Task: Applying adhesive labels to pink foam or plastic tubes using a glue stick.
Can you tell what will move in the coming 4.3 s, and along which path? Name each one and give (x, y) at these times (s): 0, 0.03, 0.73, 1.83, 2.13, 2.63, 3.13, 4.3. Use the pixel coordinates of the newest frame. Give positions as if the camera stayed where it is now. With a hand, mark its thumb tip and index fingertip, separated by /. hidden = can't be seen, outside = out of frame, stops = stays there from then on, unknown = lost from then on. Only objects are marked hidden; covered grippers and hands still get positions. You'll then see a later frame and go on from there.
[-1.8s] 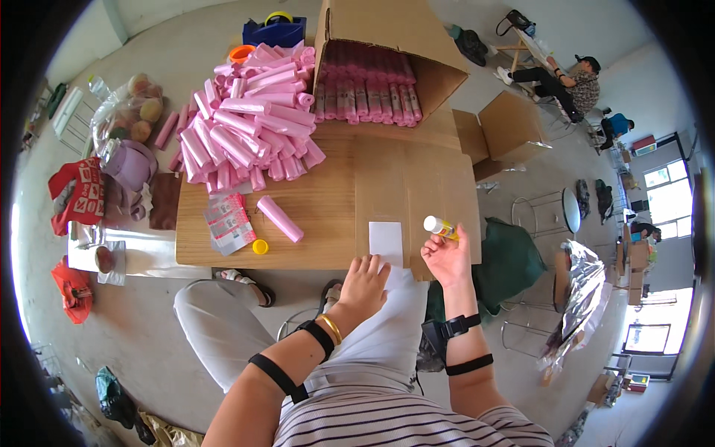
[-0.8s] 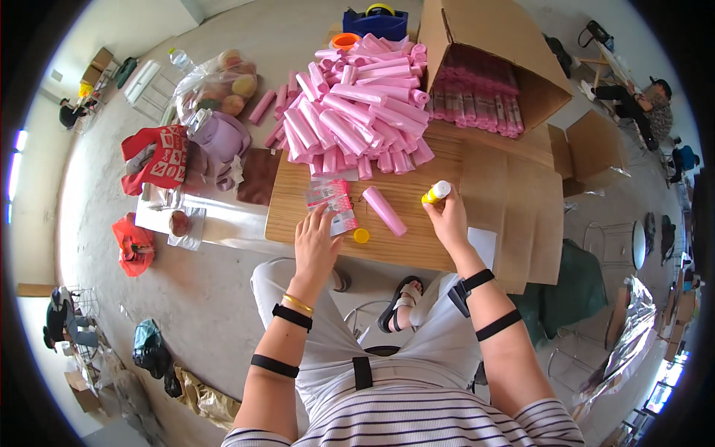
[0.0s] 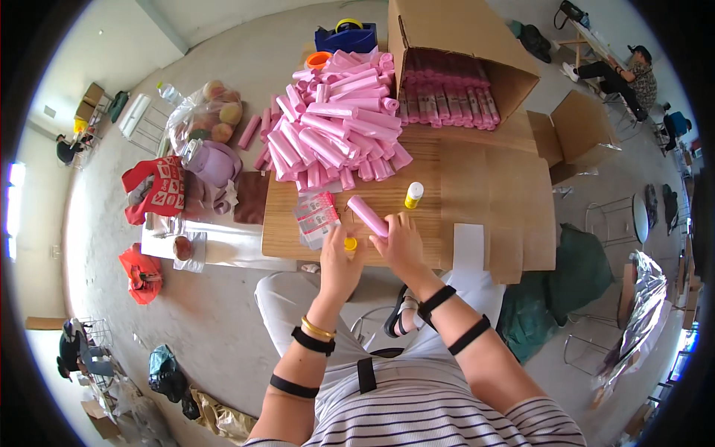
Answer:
pink plastic roll: (370, 218) (370, 218) (421, 328) (524, 292) (521, 284) (513, 277) (500, 311) (455, 361)
white-backed paper label: (468, 248) (468, 248) (468, 248) (468, 248) (474, 253) (514, 256) (511, 301) (481, 369)
left hand: (359, 241)/(355, 230) (360, 248)/(357, 237) (428, 345)/(428, 319) (450, 281)/(446, 283) (467, 267)/(460, 266) (486, 274)/(483, 256) (466, 327)/(475, 306) (464, 364)/(461, 349)
right hand: (379, 233)/(388, 221) (378, 230)/(388, 219) (434, 328)/(445, 305) (534, 302)/(530, 295) (531, 296)/(526, 289) (531, 291)/(520, 276) (523, 322)/(514, 301) (497, 361)/(493, 339)

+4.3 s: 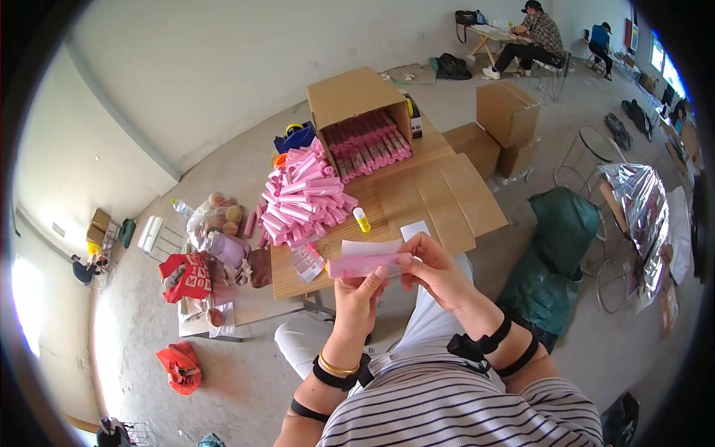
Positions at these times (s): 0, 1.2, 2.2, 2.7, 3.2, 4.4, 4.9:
pink plastic roll: (370, 266) (384, 279) (376, 297) (382, 299) (382, 304) (376, 298) (367, 291)
white-backed paper label: (371, 250) (383, 278) (377, 299) (374, 302) (372, 307) (365, 296) (357, 285)
left hand: (379, 267)/(374, 260) (368, 279)/(371, 277) (364, 298)/(366, 297) (371, 302)/(376, 299) (378, 313)/(381, 304) (363, 306)/(361, 293) (352, 291)/(330, 276)
right hand: (404, 259)/(401, 252) (405, 271)/(402, 269) (399, 286)/(387, 288) (410, 291)/(395, 294) (413, 289)/(399, 295) (401, 294)/(386, 288) (383, 299)/(373, 283)

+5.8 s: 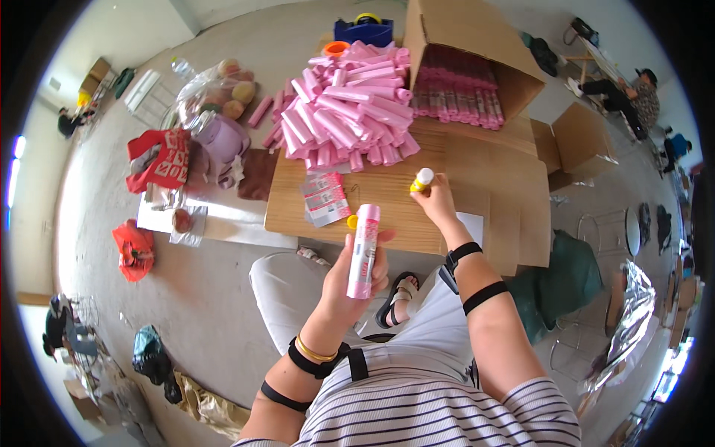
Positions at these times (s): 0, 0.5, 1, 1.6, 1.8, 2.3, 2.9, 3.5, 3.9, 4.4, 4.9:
yellow glue stick: (421, 181) (417, 318) (526, 294) (436, 374) (451, 343) (441, 204) (424, 197) stops
pink plastic roll: (363, 251) (378, 271) (395, 332) (374, 301) (370, 292) (366, 267) (377, 265) (414, 315) (431, 315) (497, 296) (516, 137)
white-backed paper label: (363, 251) (378, 271) (395, 332) (374, 301) (370, 292) (366, 267) (377, 266) (414, 315) (431, 315) (497, 296) (516, 137)
left hand: (350, 234)/(392, 233) (356, 253)/(396, 244) (377, 315)/(422, 299) (346, 297)/(386, 261) (345, 285)/(383, 252) (342, 251)/(384, 234) (363, 262)/(389, 244) (417, 316)/(430, 300) (397, 300)/(422, 265) (375, 269)/(394, 262) (338, 244)/(350, 241)
right hand: (413, 192)/(424, 182) (389, 312)/(391, 285) (470, 281)/(492, 255) (394, 364)/(404, 344) (399, 348)/(411, 324) (422, 216)/(429, 205) (437, 218)/(450, 205) (458, 268)/(451, 262) (438, 326)/(428, 295) (541, 286)/(531, 260) (516, 132)/(511, 135)

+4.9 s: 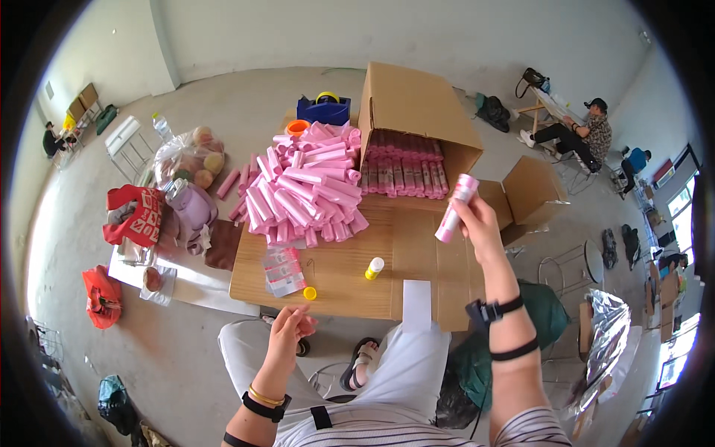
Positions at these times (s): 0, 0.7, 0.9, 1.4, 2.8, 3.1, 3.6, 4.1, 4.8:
pink plastic roll: (293, 206) (293, 206) (293, 206) (291, 202) (358, 387) (367, 384) (360, 379) (355, 375) (372, 381)
left hand: (298, 310)/(308, 308) (295, 285)/(301, 282) (303, 241)/(303, 237) (304, 208)/(309, 218) (338, 384)/(332, 366) (344, 380)/(340, 370) (342, 370)/(345, 363) (334, 360)/(340, 352) (351, 377)/(349, 371)
right hand: (454, 204)/(451, 206) (385, 165)/(394, 160) (390, 178)/(391, 175) (373, 324)/(369, 323) (381, 392)/(374, 381) (393, 379)/(383, 368) (421, 376)/(418, 349) (378, 380)/(373, 355) (397, 362)/(378, 357)

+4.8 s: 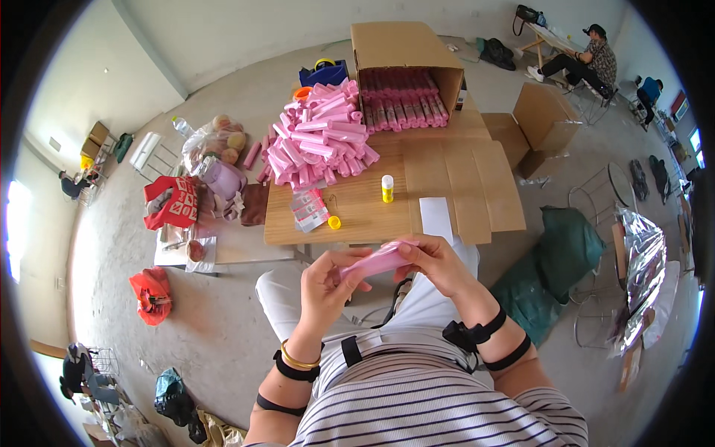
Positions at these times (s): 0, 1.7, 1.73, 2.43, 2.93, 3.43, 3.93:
pink plastic roll: (377, 261) (472, 247) (476, 245) (482, 226) (443, 220) (425, 237) (411, 243)
white-backed paper label: (436, 219) (436, 219) (436, 219) (435, 215) (447, 204) (432, 212) (415, 224)
left hand: (359, 265)/(358, 261) (422, 254)/(419, 259) (424, 254)/(422, 260) (432, 228)/(428, 224) (427, 249)/(435, 229) (422, 246)/(422, 236) (408, 251)/(409, 241)
right hand: (403, 248)/(386, 249) (486, 253)/(483, 250) (495, 249)/(491, 247) (500, 234)/(494, 233) (468, 222)/(461, 222) (453, 235)/(450, 237) (442, 237)/(442, 245)

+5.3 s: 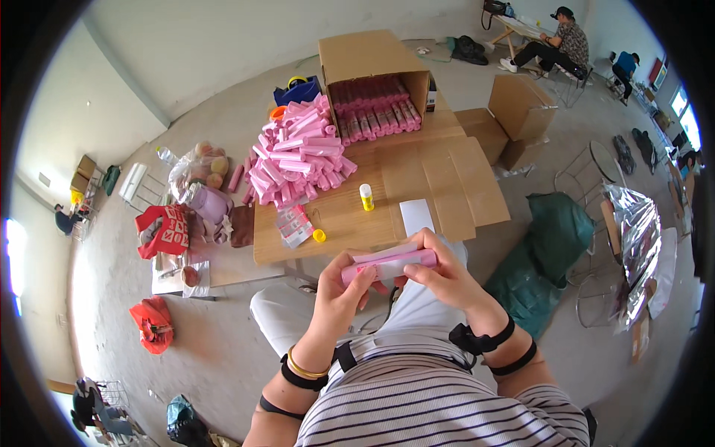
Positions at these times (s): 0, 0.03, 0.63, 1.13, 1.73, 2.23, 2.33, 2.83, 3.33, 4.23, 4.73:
pink plastic roll: (389, 266) (389, 267) (378, 277) (370, 277) (367, 284) (367, 286) (366, 286) (375, 281) (376, 282) (375, 287) (362, 288)
white-backed paper label: (389, 264) (389, 265) (378, 278) (371, 278) (366, 285) (366, 289) (365, 288) (378, 281) (378, 282) (375, 287) (365, 288)
left hand: (371, 268)/(373, 260) (372, 269)/(374, 262) (360, 276)/(363, 270) (352, 278)/(358, 272) (344, 279)/(349, 274) (343, 280)/(348, 280) (344, 281)/(350, 280) (358, 294)/(360, 284) (360, 294)/(361, 285) (358, 296)/(351, 281) (345, 290)/(321, 245)
right hand: (407, 269)/(406, 257) (407, 269)/(405, 257) (395, 272)/(391, 267) (387, 270)/(381, 267) (383, 286)/(372, 278) (383, 291)/(374, 282) (384, 289)/(375, 281) (396, 278)/(388, 270) (399, 282)/(388, 272) (394, 287)/(385, 274) (382, 302)/(374, 277)

